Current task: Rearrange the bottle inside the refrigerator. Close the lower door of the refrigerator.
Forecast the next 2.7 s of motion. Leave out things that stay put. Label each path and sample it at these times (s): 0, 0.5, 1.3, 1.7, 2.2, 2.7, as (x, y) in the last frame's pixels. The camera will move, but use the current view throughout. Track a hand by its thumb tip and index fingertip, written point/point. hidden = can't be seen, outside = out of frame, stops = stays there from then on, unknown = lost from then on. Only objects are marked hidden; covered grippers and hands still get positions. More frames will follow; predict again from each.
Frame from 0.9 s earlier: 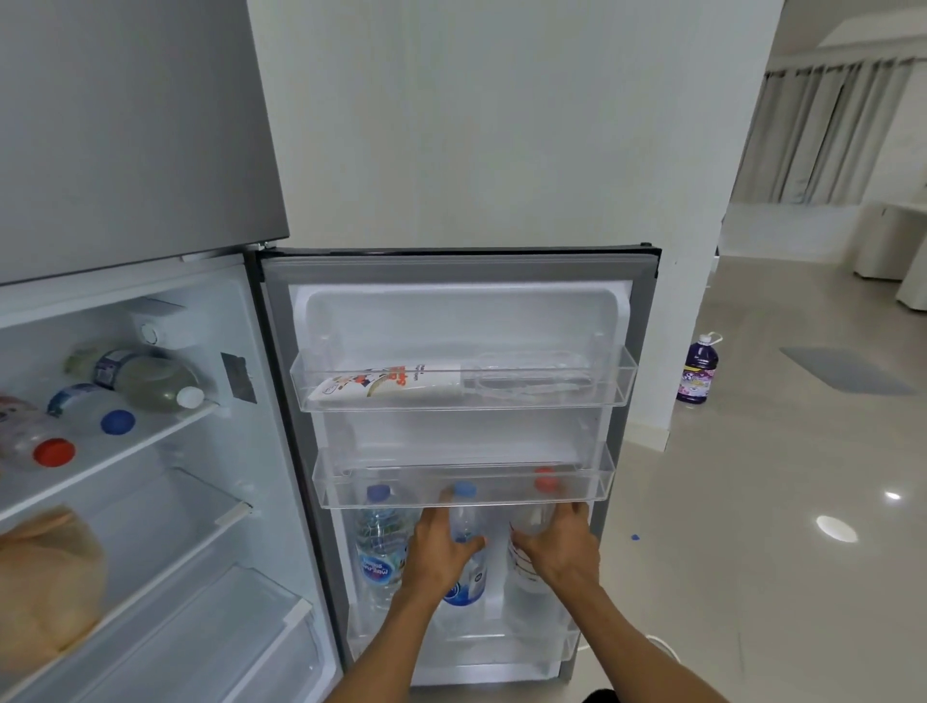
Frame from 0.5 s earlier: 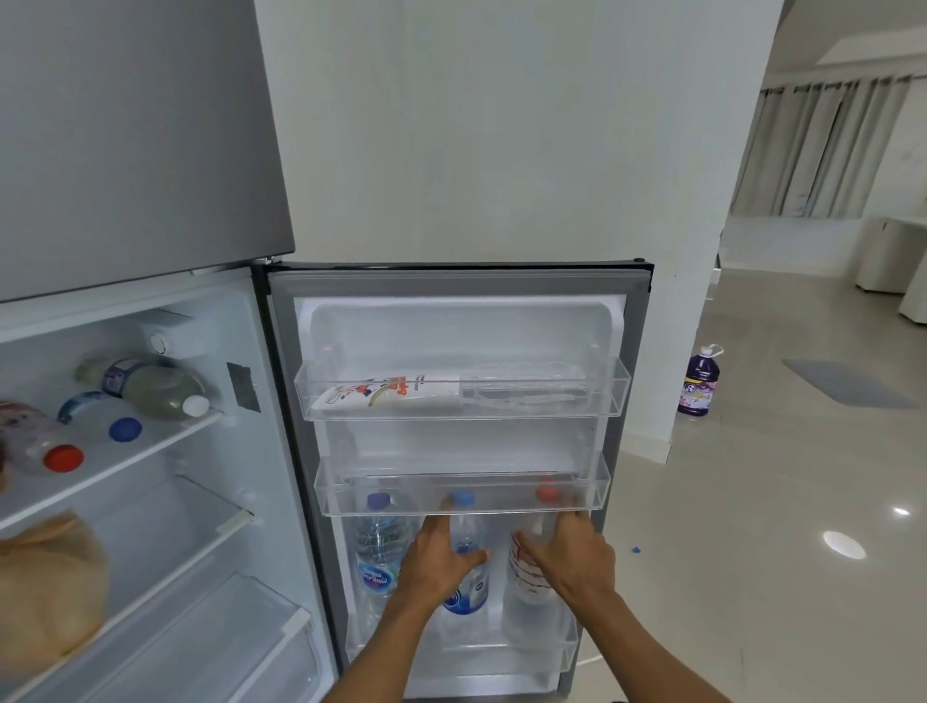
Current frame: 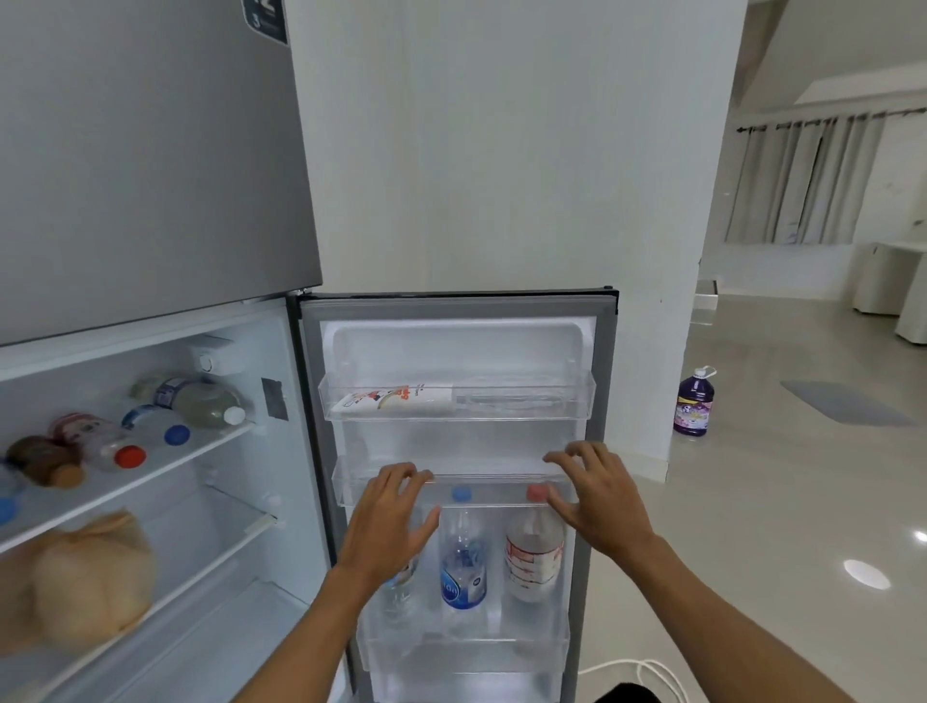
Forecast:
grey lower refrigerator door: (461, 486) (461, 486) (445, 520) (296, 539) (233, 544) (200, 534)
left hand: (440, 509)/(431, 481) (473, 532)/(439, 473) (385, 594)/(384, 622) (61, 600)/(114, 517) (52, 556)/outside (113, 581)/(4, 474)
right hand: (539, 491)/(550, 465) (527, 547)/(535, 494) (591, 354)/(551, 336) (338, 423)/(287, 411) (162, 460)/(144, 383) (193, 483)/(209, 369)

